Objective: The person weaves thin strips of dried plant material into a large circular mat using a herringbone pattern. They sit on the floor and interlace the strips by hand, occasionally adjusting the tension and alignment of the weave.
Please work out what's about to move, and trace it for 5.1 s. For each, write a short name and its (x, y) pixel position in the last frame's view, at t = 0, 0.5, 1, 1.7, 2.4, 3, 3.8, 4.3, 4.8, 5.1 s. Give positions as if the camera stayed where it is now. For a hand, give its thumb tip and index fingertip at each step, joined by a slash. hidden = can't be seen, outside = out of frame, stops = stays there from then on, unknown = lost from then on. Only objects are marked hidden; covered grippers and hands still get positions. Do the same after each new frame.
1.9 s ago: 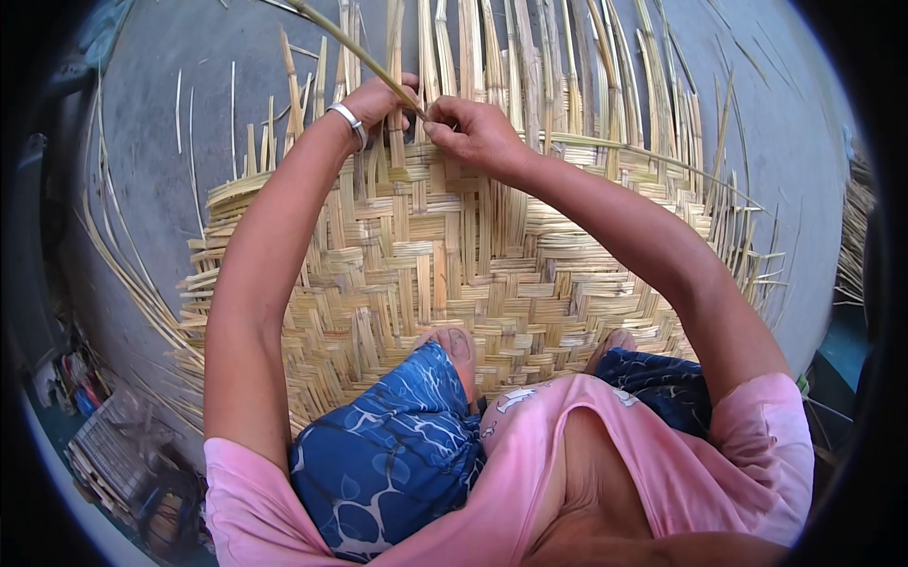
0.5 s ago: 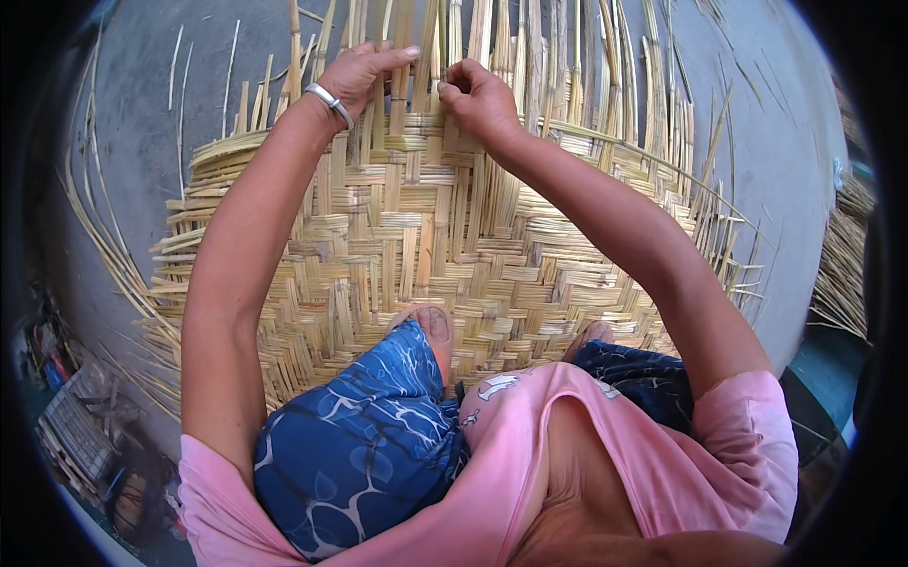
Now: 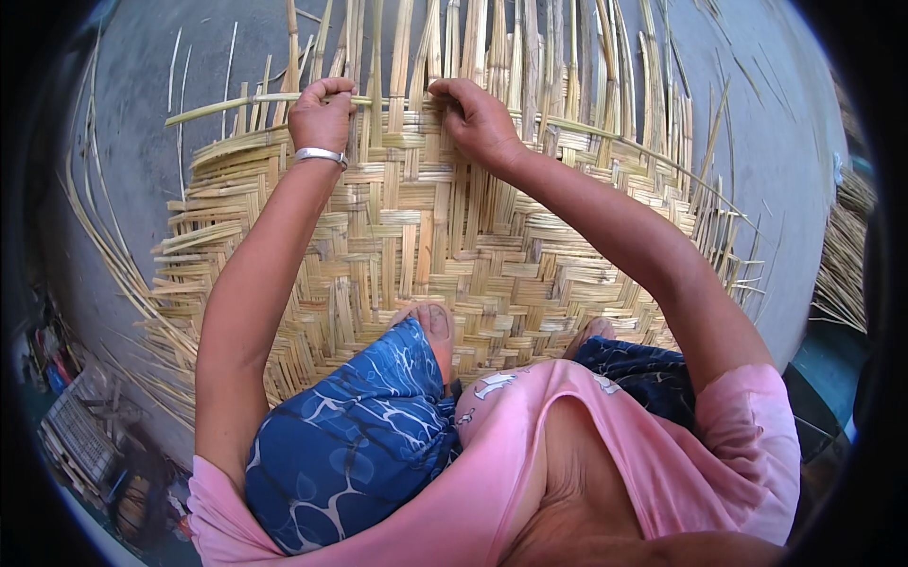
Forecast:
long thin greenish reed strip: (548, 123) (532, 118) (449, 109) (462, 108) (455, 107) (445, 107) (448, 104) (481, 106) (535, 114) (495, 104)
left hand: (348, 92)/(350, 83) (283, 118)/(283, 109) (284, 95)/(290, 82) (343, 91)/(338, 90) (332, 83)/(334, 80) (307, 88)/(308, 79) (305, 132)/(298, 123) (346, 111)/(319, 118) (352, 105)/(347, 106) (368, 106)/(346, 106)
right hand: (447, 109)/(435, 90) (424, 107)/(407, 100) (350, 105)/(356, 104) (357, 96)/(365, 92) (358, 98)/(371, 93) (356, 105)/(355, 101) (364, 133)/(361, 122) (407, 127)/(399, 116) (466, 139)/(458, 134) (615, 213)/(609, 209)

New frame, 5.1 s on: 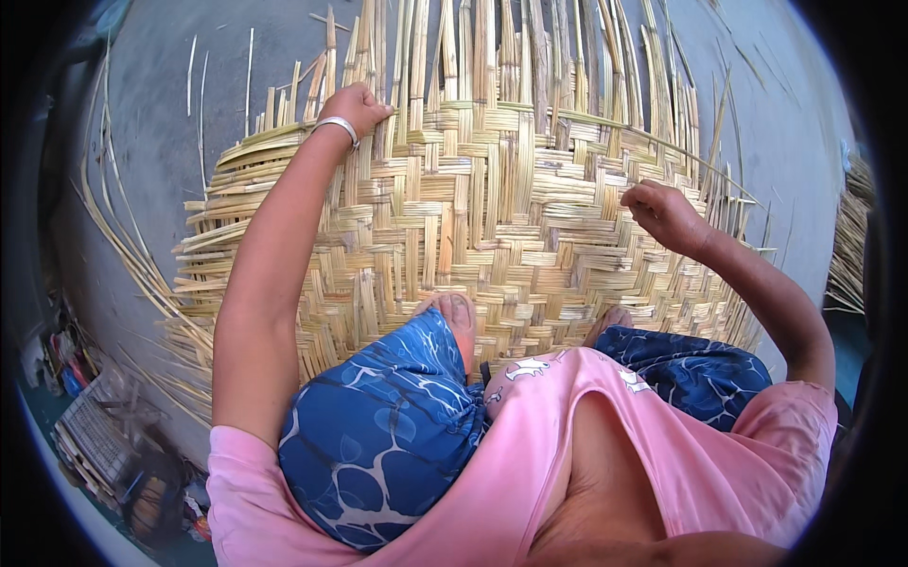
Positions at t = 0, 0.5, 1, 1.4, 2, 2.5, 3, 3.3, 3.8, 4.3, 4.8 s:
long thin greenish reed strip: (514, 106) (566, 113) (610, 119) (623, 120) (553, 80) (568, 82) (627, 122) (635, 139) (634, 146) (632, 146) (635, 154)
wide flat tan reed strip: hidden hidden (629, 45) (629, 45) (613, 40) (614, 46) (641, 56) (648, 58) (627, 50) (629, 59) (624, 53)
left hand: (390, 111)/(368, 111) (386, 111)/(363, 109) (475, 74)/(467, 63) (580, 119)/(571, 111) (570, 89)/(563, 93) (576, 88)/(568, 93) (617, 101)/(604, 98) (612, 116)/(608, 114) (616, 117)/(608, 114) (603, 112)/(588, 104) (603, 114)/(588, 101)
right hand: (633, 209)/(627, 205) (619, 215)/(608, 205) (672, 135)/(662, 133) (679, 121)/(662, 121) (599, 82)/(598, 63) (612, 60)/(613, 47) (620, 89)/(624, 90) (625, 89)/(634, 93) (616, 89)/(612, 78) stops

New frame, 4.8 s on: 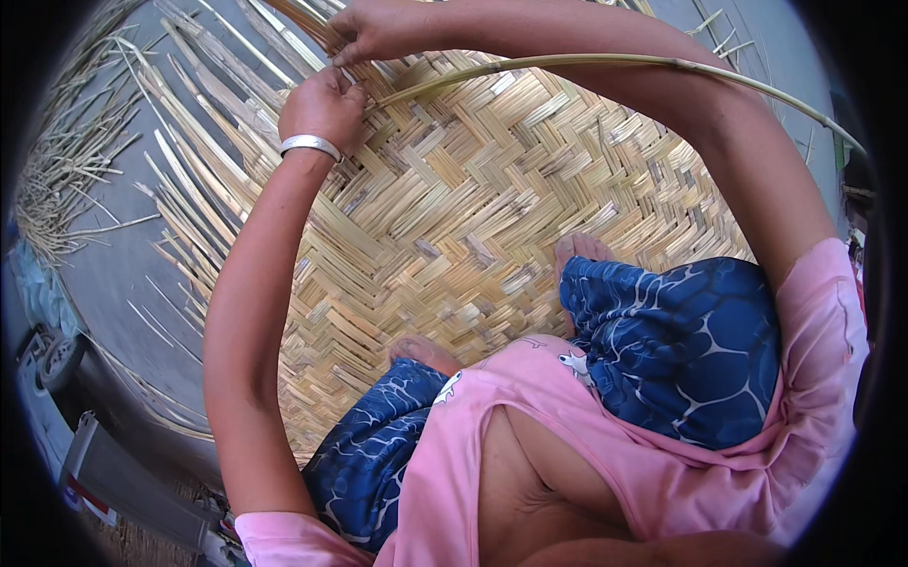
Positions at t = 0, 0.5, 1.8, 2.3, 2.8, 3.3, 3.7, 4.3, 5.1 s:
long thin greenish reed strip: (437, 82) (508, 135) (577, 166) (558, 169) (563, 156) (565, 59) stops
wide flat tan reed strip: (315, 26) (308, 29) (273, 158) (272, 196) (268, 205) (339, 74) outside (621, 11) (622, 37)
left hand: (366, 89)/(346, 93) (379, 116)/(387, 87) (415, 120)/(403, 124) (416, 126)/(408, 123) (409, 126)/(404, 121) (358, 85)/(348, 90) (545, 12)/outside (555, 79)/(545, 78) (598, 135)/(582, 142)
right hand: (345, 61)/(346, 50) (455, 47)/(453, 48) (545, 119)/(544, 127) (553, 121)/(552, 129) (555, 123)/(550, 130) (564, 123)/(560, 134) (548, 117)/(535, 130) (588, 24)/(561, 27) (592, 86)/(562, 75)

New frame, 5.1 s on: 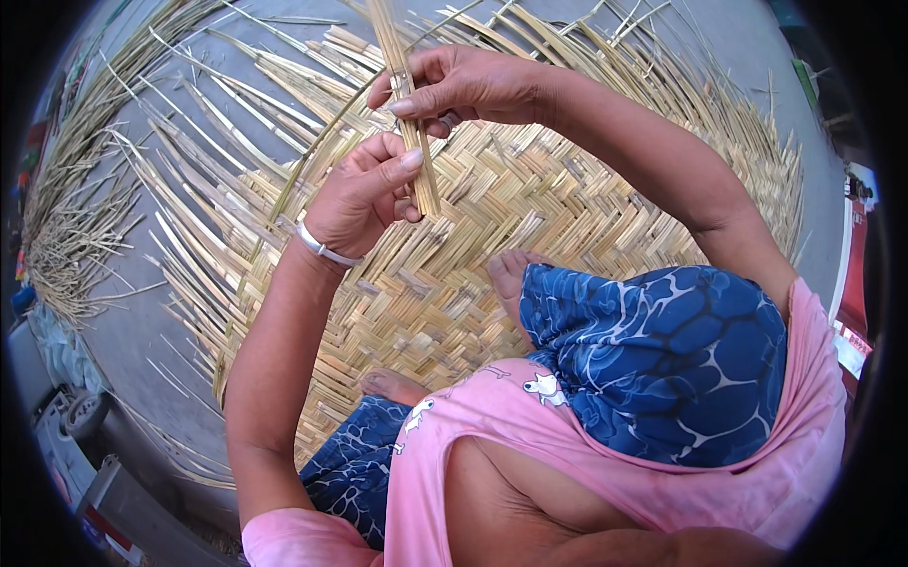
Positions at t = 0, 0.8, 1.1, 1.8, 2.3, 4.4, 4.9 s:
wide flat tan reed strip: (392, 50) (366, 77) (365, 86) (340, 96) (353, 87) (285, 128) (248, 136)
left hand: (414, 154)/(408, 165) (411, 167)/(421, 176) (414, 186)/(419, 185) (402, 209)/(410, 210) (419, 238)/(429, 236) (354, 196)/(356, 199) (332, 174)/(327, 174)
right hand: (396, 108)/(379, 107) (384, 138)/(388, 139) (366, 135)/(379, 134) (347, 146)/(360, 142) (352, 115)/(363, 109) (318, 181)/(330, 178) (296, 174)/(300, 169)

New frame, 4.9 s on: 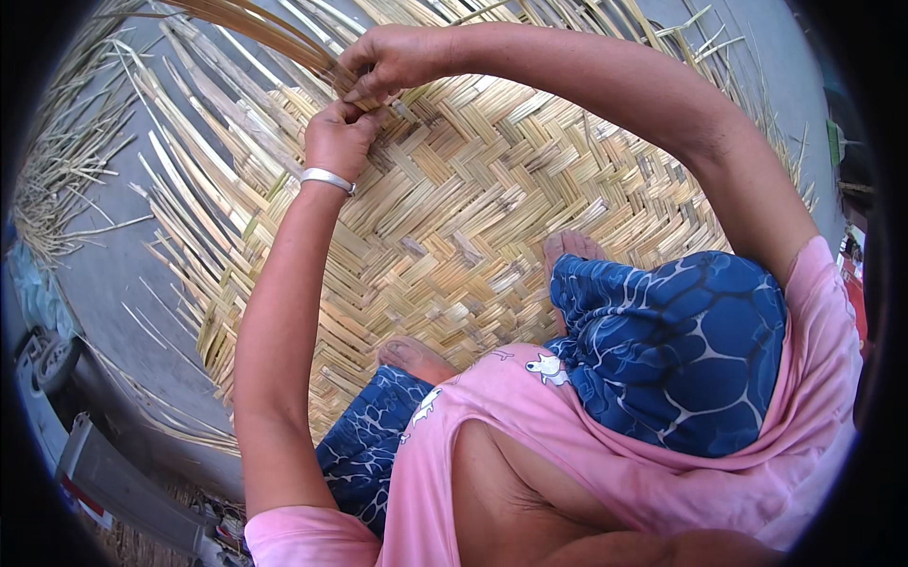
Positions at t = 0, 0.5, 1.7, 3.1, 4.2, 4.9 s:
long thin greenish reed strip: (397, 96) (397, 96) (357, 110) (291, 97) (355, 88) (410, 23)
left hand: (383, 110)/(374, 110) (381, 110)/(371, 110) (355, 110)/(350, 112) (300, 98)/(295, 115) (317, 114)/(312, 95) (376, 69)/(366, 74)
right hand: (348, 102)/(351, 97) (350, 103)/(349, 99) (360, 105)/(370, 98) (317, 70)/(319, 63) (362, 71)/(362, 68) outside

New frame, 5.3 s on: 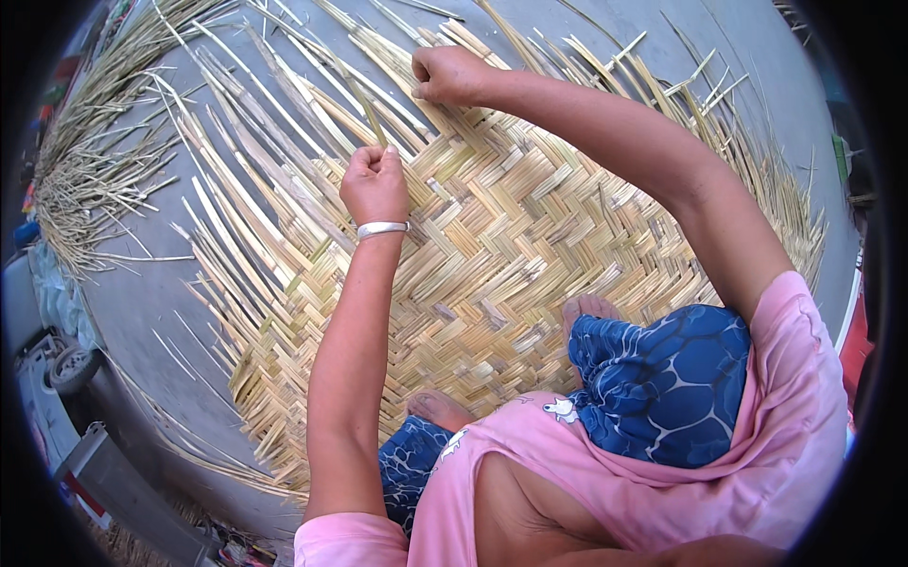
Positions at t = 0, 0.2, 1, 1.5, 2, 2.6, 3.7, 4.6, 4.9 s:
long thin greenish reed strip: (369, 111) (369, 107) (358, 111) (365, 98) (391, 96) (506, 74) hidden hidden hidden
left hand: (391, 150)/(389, 160) (394, 152)/(392, 163) (389, 150)/(390, 161) (395, 148)/(393, 149) (409, 146)/(407, 138) (411, 162)/(413, 149) (439, 98)/(438, 109) (410, 90)/(409, 83) (401, 72)/(389, 72)
right hand: (417, 93)/(425, 80) (424, 88)/(423, 82) (404, 110)/(414, 101) (401, 114)/(406, 106) (417, 95)/(416, 91) (470, 107)/(462, 102) (457, 23)/(451, 43) (467, 62)/(466, 64) (478, 62)/(478, 56)

